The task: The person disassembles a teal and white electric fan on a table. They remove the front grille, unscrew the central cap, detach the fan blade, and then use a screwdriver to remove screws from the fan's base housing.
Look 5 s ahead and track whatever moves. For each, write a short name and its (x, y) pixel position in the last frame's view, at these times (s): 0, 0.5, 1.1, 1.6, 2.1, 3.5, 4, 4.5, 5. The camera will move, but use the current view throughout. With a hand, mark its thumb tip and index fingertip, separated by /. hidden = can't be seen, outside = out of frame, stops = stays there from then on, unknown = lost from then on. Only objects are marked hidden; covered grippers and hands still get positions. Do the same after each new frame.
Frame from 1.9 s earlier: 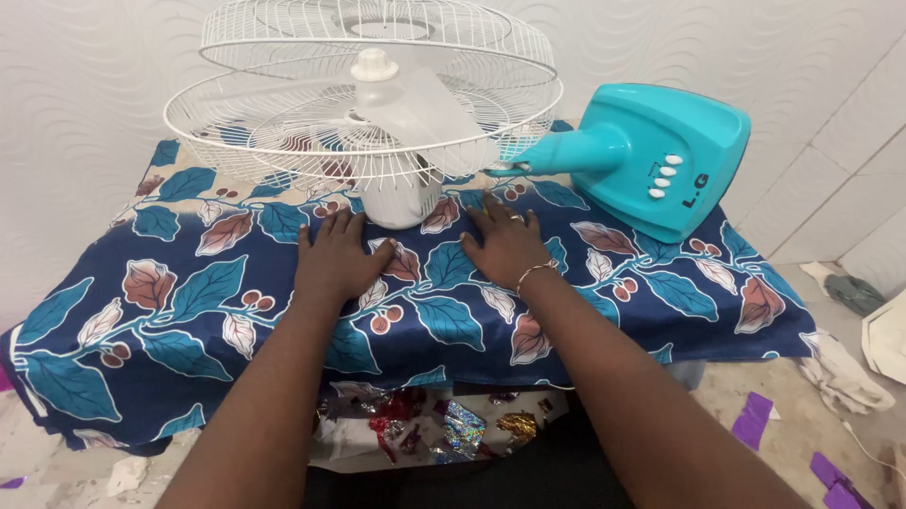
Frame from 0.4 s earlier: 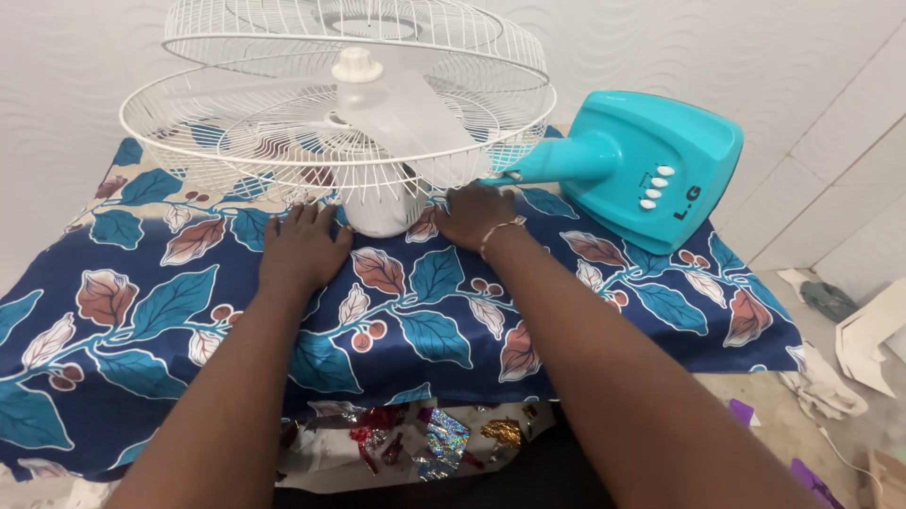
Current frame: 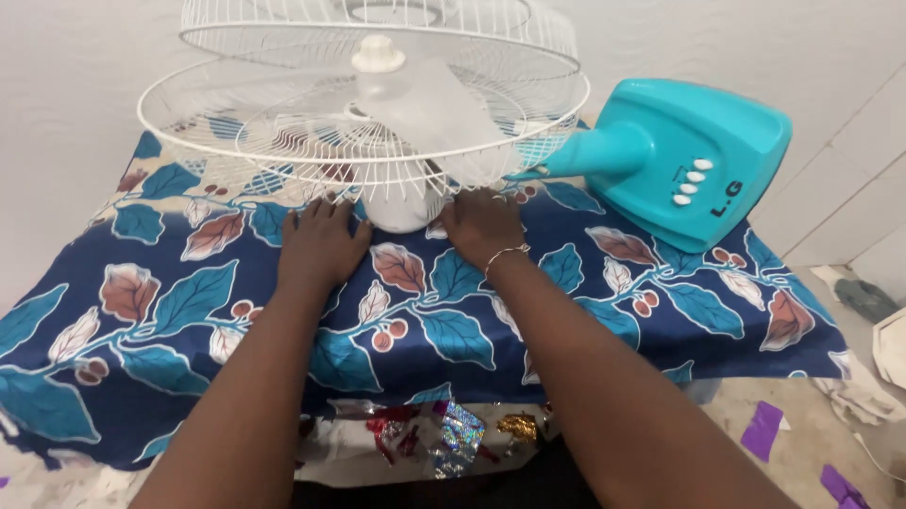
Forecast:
white wire front fan grille: (385, 20) (385, 20) (385, 20) (385, 20) (385, 20) (371, 36) outside (140, 27) (81, 141)
left hand: (365, 227)/(346, 204) (385, 251)/(374, 250) (489, 243)/(456, 239) (500, 282)/(454, 284) (471, 162)/(464, 101) (331, 28)/outside outside outside outside
right hand: (447, 208)/(462, 217) (444, 215)/(451, 222) (442, 225)/(454, 225) (456, 242)/(462, 234) (499, 284)/(491, 283) (471, 122)/(496, 99) (463, 133)/(473, 134) (457, 126)/(466, 146) (455, 112)/(464, 143)

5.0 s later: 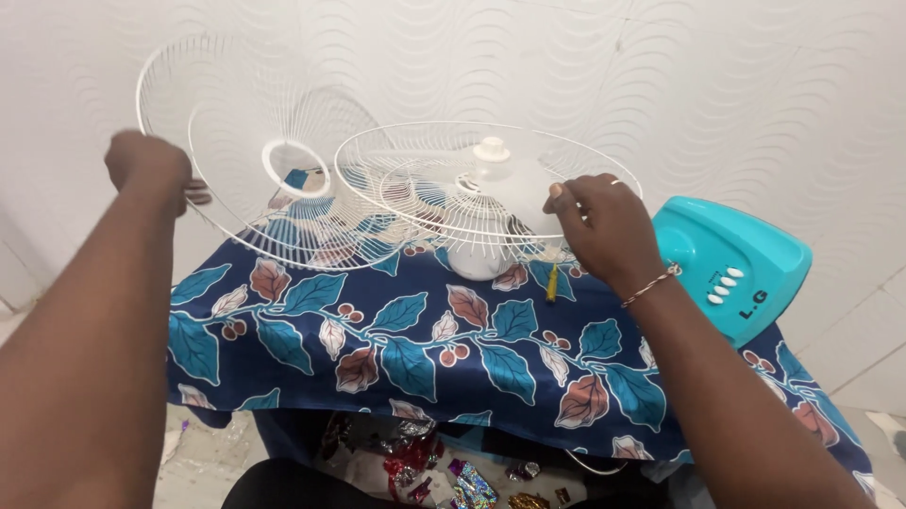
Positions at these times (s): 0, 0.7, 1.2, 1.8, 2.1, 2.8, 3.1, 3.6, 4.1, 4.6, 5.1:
white wire front fan grille: (280, 158) (315, 223) stops
translucent plastic fan blade: (507, 177) (507, 177) (507, 177) (507, 177) (507, 177) (502, 198) (504, 200) (501, 200) (504, 200) (508, 196) (506, 187)
left hand: (174, 156)/(169, 156) (204, 253)/(223, 255) (202, 255)/(198, 265) (366, 123)/(352, 109) (499, 131)/(477, 104) (496, 182)/(479, 145) (500, 189)/(474, 167) (523, 193)/(484, 153) (514, 193)/(484, 154) (518, 188)/(485, 150) (497, 160)/(487, 142)
right hand: (553, 187)/(552, 210) (553, 188)/(553, 208) (545, 199)/(551, 212) (543, 213)/(551, 214) (543, 214)/(552, 217) (481, 153)/(488, 140) (477, 157)/(502, 152) (487, 146)/(513, 141) (481, 142)/(517, 132) (486, 150)/(506, 147) (492, 153)/(498, 142)

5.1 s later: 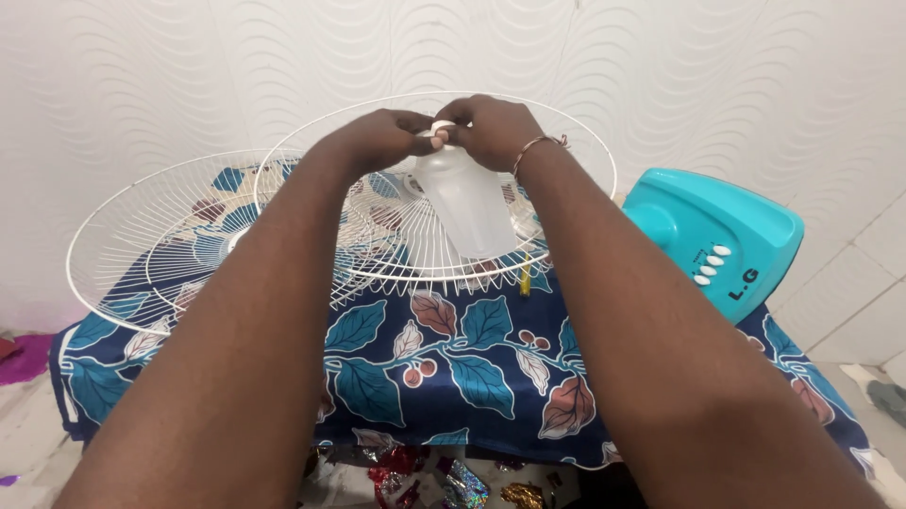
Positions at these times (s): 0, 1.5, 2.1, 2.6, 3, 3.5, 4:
translucent plastic fan blade: (454, 178) (460, 186) (459, 186) (460, 185) (454, 190) (450, 194) (445, 194)
left hand: (442, 147)/(431, 125) (455, 140)/(445, 126) (464, 140)/(434, 132) (461, 153)/(436, 122) (467, 167)/(430, 137) (463, 187)/(423, 128) (459, 187)/(428, 130)
right hand: (436, 139)/(442, 125) (442, 176)/(462, 120) (443, 175)/(466, 122) (443, 177)/(468, 124) (434, 126)/(468, 134) (436, 134)/(465, 142) (431, 123)/(471, 142)

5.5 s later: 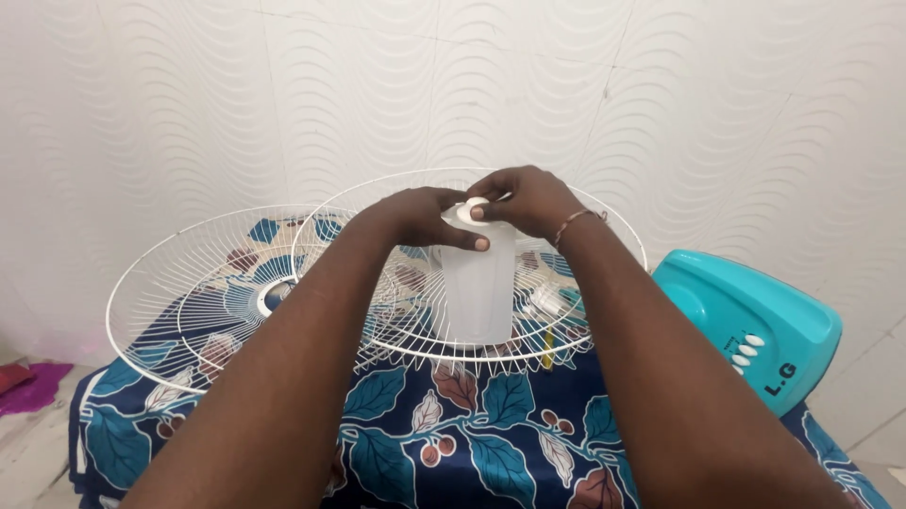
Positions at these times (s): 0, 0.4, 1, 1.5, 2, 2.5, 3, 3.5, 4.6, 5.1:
left hand: (484, 250)/(467, 202) (475, 210)/(481, 198) (485, 215)/(490, 193) (494, 219)/(473, 205) (488, 225)/(471, 197) (505, 238)/(475, 201) (503, 238)/(460, 204) (499, 239)/(462, 206) stops
right hand: (477, 218)/(479, 197) (478, 244)/(497, 204) (472, 247)/(500, 206) (472, 250)/(492, 220) (465, 245)/(503, 218) (498, 211)/(502, 189) (494, 214)/(495, 199) (483, 211)/(500, 201) (463, 208)/(511, 218) (484, 210)/(493, 193)

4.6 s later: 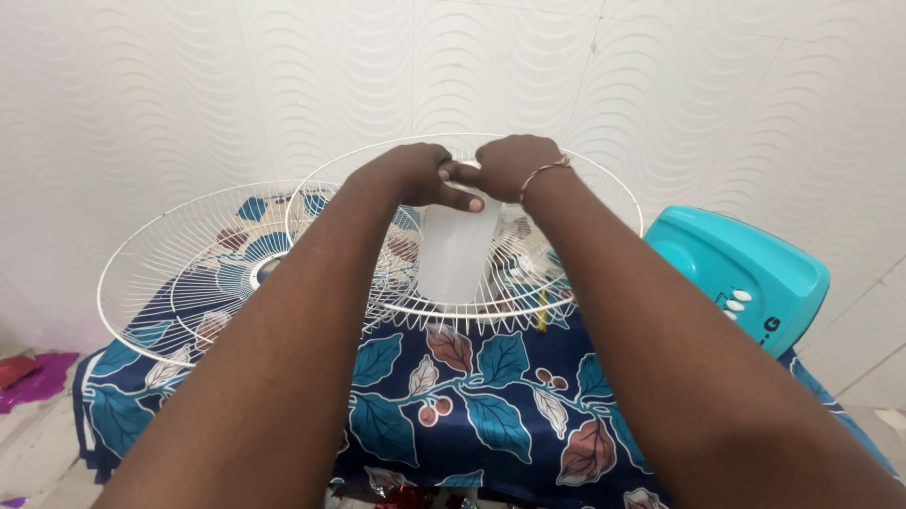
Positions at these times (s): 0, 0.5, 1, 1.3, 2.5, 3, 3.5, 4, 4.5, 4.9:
left hand: (478, 212)/(446, 172) (481, 208)/(446, 164) (481, 210)/(449, 163) (480, 209)/(448, 163) (484, 209)/(444, 169) (485, 207)/(443, 162) (481, 207)/(453, 157) (478, 207)/(448, 158) (480, 207)/(450, 158) (481, 209)/(458, 150)
right hand: (444, 170)/(495, 181) (465, 171)/(475, 154) (466, 171)/(486, 164) (463, 181)/(495, 161) (477, 187)/(500, 167) (477, 186)/(502, 167) (474, 186)/(498, 160) stops

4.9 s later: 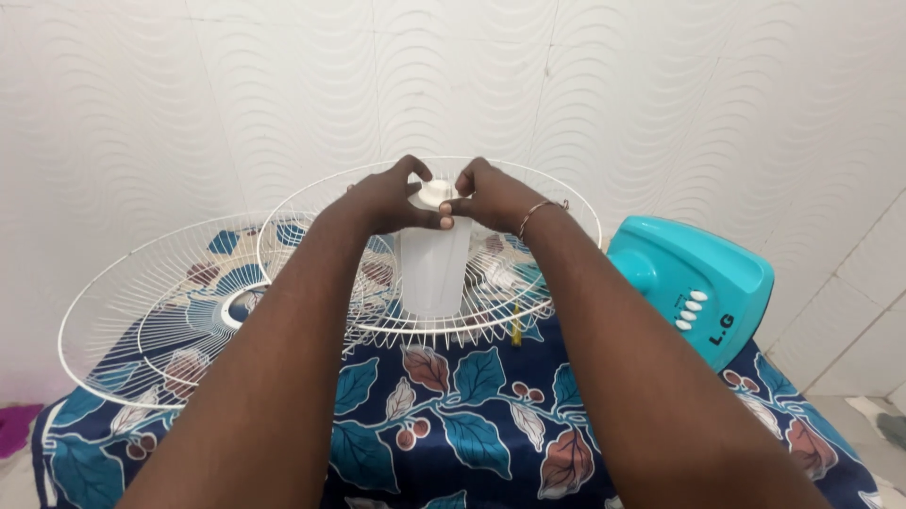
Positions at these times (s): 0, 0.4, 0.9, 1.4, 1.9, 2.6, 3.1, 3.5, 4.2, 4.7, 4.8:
white plastic blade cap: (436, 192) (441, 183) (441, 185) (443, 186) (448, 180) (296, 145) (244, 269) (317, 329) (314, 335) stops
translucent plastic fan blade: (433, 239) (436, 229) (437, 231) (439, 233) (439, 233) (441, 230) stops
left hand: (452, 227)/(427, 172) (452, 222)/(427, 165) (456, 225)/(435, 156) (454, 205)/(445, 180) (455, 184)/(436, 172) (306, 150)/(279, 135) (247, 262)/(233, 274) (322, 329)/(320, 310) (194, 190)/(172, 182) (399, 160)/(399, 161) (429, 164)/(427, 162)

